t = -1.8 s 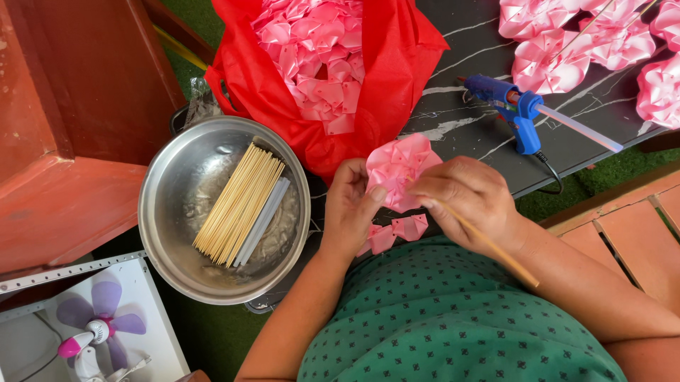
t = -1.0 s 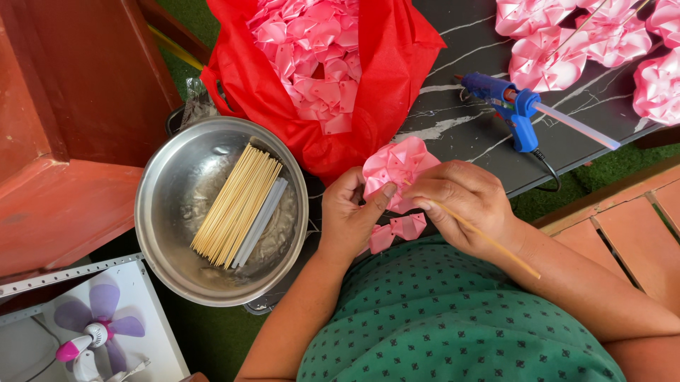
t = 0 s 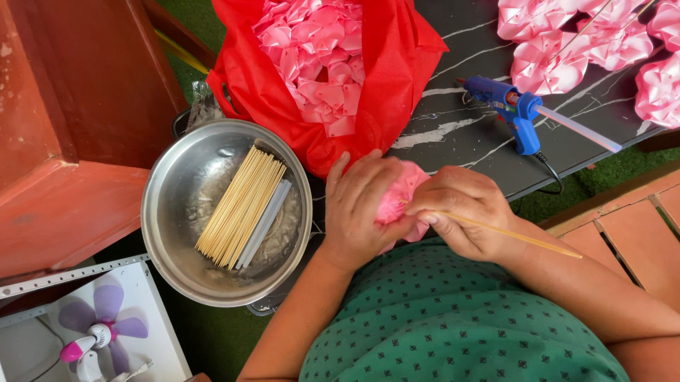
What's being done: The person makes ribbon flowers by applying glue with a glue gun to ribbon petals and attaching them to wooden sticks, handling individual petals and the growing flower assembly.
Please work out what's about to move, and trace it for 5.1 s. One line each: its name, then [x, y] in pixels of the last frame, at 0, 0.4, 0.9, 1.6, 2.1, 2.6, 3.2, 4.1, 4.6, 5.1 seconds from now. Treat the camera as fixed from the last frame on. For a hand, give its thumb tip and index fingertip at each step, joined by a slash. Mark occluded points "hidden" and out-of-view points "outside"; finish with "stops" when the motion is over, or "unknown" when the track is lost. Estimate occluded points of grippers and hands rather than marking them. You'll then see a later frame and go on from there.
pink ribbon rose on a wooden stick: [403, 195] [400, 202] [383, 170] [470, 111] [488, 116] [423, 169] [428, 178] [433, 175] stops
blue hot glue gun: [512, 106] [512, 106] [512, 106] [512, 106] [512, 106] [512, 106] [512, 106] [511, 104] [617, 94] [488, 207]
pink ribbon petal: hidden hidden [355, 224] [355, 224] [355, 224] [355, 224] [367, 219] [389, 214] [380, 187] [378, 184]
left hand: [423, 204]/[402, 166] [428, 216]/[418, 173] [414, 244]/[362, 174] [363, 209]/[374, 200] [373, 206]/[381, 205] [355, 207]/[365, 220] [360, 236]/[367, 227] [368, 220]/[382, 214] [372, 199]/[370, 189] [375, 201]/[376, 177]
right hand: [426, 212]/[405, 207] [412, 219]/[393, 207] [420, 189]/[403, 183] [453, 74]/[438, 89] [465, 80]/[449, 98] [464, 108]/[444, 122] [436, 171]/[431, 163] [519, 133]/[544, 104] [600, 122]/[585, 104] [495, 230]/[471, 217]

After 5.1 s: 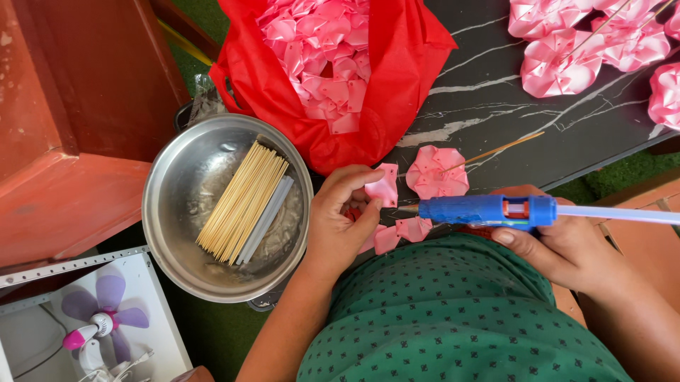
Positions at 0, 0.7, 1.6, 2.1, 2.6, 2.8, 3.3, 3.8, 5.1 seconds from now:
pink ribbon rose on a wooden stick: [438, 174] [438, 174] [438, 174] [438, 174] [438, 174] [438, 174] [415, 193] [477, 179] [413, 191]
blue hot glue gun: [494, 211] [479, 206] [531, 189] [562, 84] [527, 89] stops
pink ribbon petal: [382, 186] [382, 188] [385, 203] [302, 206] [344, 197] [346, 196] [345, 203] [344, 206] [398, 200]
left hand: [378, 201]/[380, 176] [377, 201]/[381, 178] [376, 222]/[375, 192] [291, 228]/[282, 196] [333, 211]/[323, 192] [335, 211]/[324, 194] [337, 215]/[326, 199] [328, 213]/[326, 202] [380, 212]/[396, 213]
right hand: [500, 234]/[476, 219] [487, 228]/[468, 217] [521, 213]/[517, 191] [552, 112]/[558, 85] [513, 121]/[540, 91] [559, 145]/[581, 135] [459, 155]/[442, 165] [469, 116]/[467, 133] [445, 206]/[421, 200]

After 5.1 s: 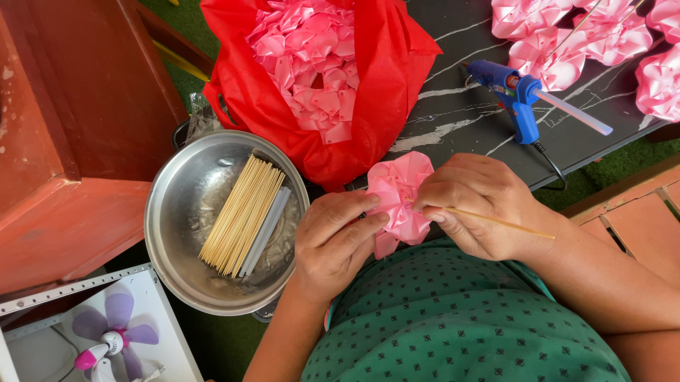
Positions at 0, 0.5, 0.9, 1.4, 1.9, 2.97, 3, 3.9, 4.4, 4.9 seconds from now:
pink ribbon rose on a wooden stick: [403, 196] [404, 196] [402, 196] [406, 192] [396, 199] [398, 177] [400, 172] [398, 177] [397, 202] [406, 189]
left hand: [373, 218]/[389, 218] [377, 217]/[390, 216] [375, 218]/[388, 214] [361, 232]/[354, 198] [383, 185]/[376, 182] [399, 210]/[379, 188] [401, 215]/[377, 186] [398, 211]/[357, 165] [415, 191]/[401, 182] [336, 234]/[358, 224]
right hand: [434, 209]/[412, 204] [437, 206]/[418, 203] [439, 208]/[418, 206] [439, 225]/[412, 211] [413, 242]/[399, 226] [431, 209]/[412, 197] [432, 206]/[413, 195] [429, 207]/[409, 195] [423, 240]/[400, 230] [470, 113]/[454, 121]

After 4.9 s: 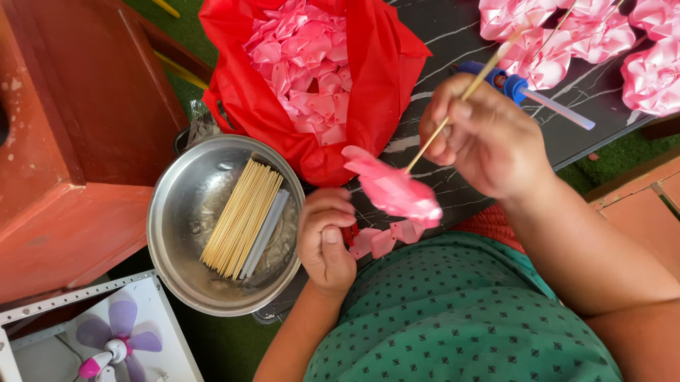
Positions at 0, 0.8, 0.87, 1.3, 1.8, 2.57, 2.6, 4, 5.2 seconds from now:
pink ribbon rose on a wooden stick: [394, 186] [454, 118] [450, 118] [452, 135] [434, 155] [379, 180] [380, 180] [430, 166] [430, 166]
blue hot glue gun: [504, 85] [504, 85] [504, 85] [504, 85] [504, 85] [504, 85] [504, 85] [504, 85] [570, 144]
pink ribbon petal: [408, 230] [408, 230] [408, 230] [408, 230] [408, 230] [408, 230] [408, 230] [417, 228] [376, 182]
left hand: [329, 231]/[351, 222] [378, 223]/[386, 224] [370, 222]/[381, 230] [352, 218]/[366, 241] [361, 222]/[369, 232] [398, 216]/[366, 184] [404, 213]/[377, 179] [410, 243]/[411, 236] [375, 194]/[381, 182]
right hand: [453, 112]/[439, 120] [470, 81]/[435, 103] [471, 82]/[436, 102] [466, 77]/[421, 89] [430, 125]/[412, 118] [414, 194]/[405, 184] [412, 200]/[401, 194] [461, 189]/[472, 155] [558, 168]/[549, 153]

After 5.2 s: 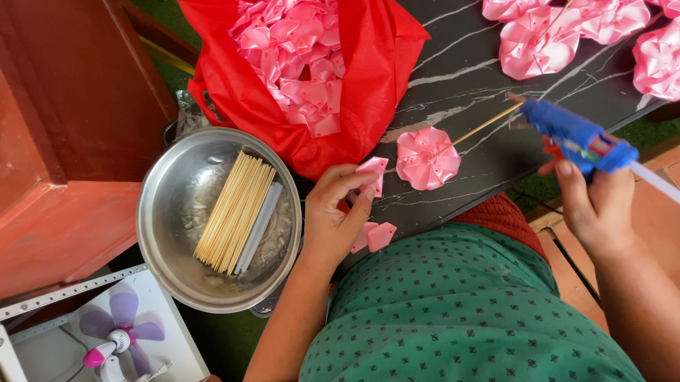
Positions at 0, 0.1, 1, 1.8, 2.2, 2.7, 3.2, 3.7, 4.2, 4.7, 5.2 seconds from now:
pink ribbon rose on a wooden stick: [428, 158] [428, 158] [428, 158] [428, 158] [428, 158] [428, 158] [420, 161] [411, 173] [411, 175] [406, 177] [394, 182]
blue hot glue gun: [579, 138] [580, 173] [463, 206] [531, 177] [522, 81] [511, 77] stops
pink ribbon petal: [372, 176] [376, 178] [381, 180] [378, 198] [375, 198] [381, 201] [386, 198] [396, 190] [396, 191] hidden hidden
left hand: [371, 188]/[377, 176] [369, 190]/[379, 176] [370, 190]/[377, 171] [364, 204]/[368, 186] [367, 202]/[363, 184] [369, 204]/[381, 198] [378, 205]/[386, 204] [391, 195]/[401, 193] [388, 195]/[400, 192] [382, 195]/[366, 160] [381, 182]/[379, 179]
right hand: [563, 158]/[554, 141] [562, 194]/[546, 177] [470, 223]/[456, 212] [542, 206]/[530, 189] [525, 109]/[534, 88] [537, 111]/[565, 82] [427, 162]/[425, 165] [427, 183]/[418, 180] [429, 186]/[420, 184] [427, 201]/[416, 194] [413, 207]/[400, 203]

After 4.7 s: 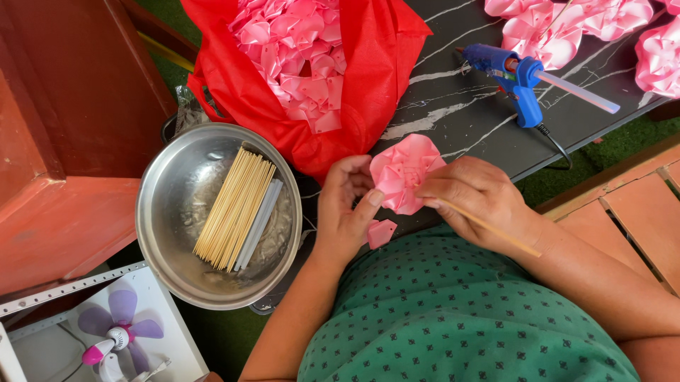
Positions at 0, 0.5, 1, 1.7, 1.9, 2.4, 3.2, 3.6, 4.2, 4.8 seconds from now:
pink ribbon rose on a wooden stick: [407, 174] [395, 179] [393, 166] [387, 171] [382, 179] [395, 171] [449, 134] [439, 142] [441, 198] [386, 220]
left hand: [382, 192]/[367, 157] [382, 179]/[380, 176] [383, 191]/[373, 171] [377, 186]/[365, 166] [368, 176]/[369, 177] [325, 178]/[345, 182] [365, 204]/[371, 206] [354, 203]/[365, 230] [358, 200]/[367, 205] [317, 208]/[334, 186]
right hand: [427, 198]/[416, 191] [413, 204]/[401, 200] [406, 184]/[398, 179] [403, 202]/[395, 196] [397, 212]/[387, 206] [434, 170]/[418, 174] [463, 119]/[440, 126] [444, 130]/[408, 128] [422, 152]/[405, 147] [403, 182]/[386, 182]

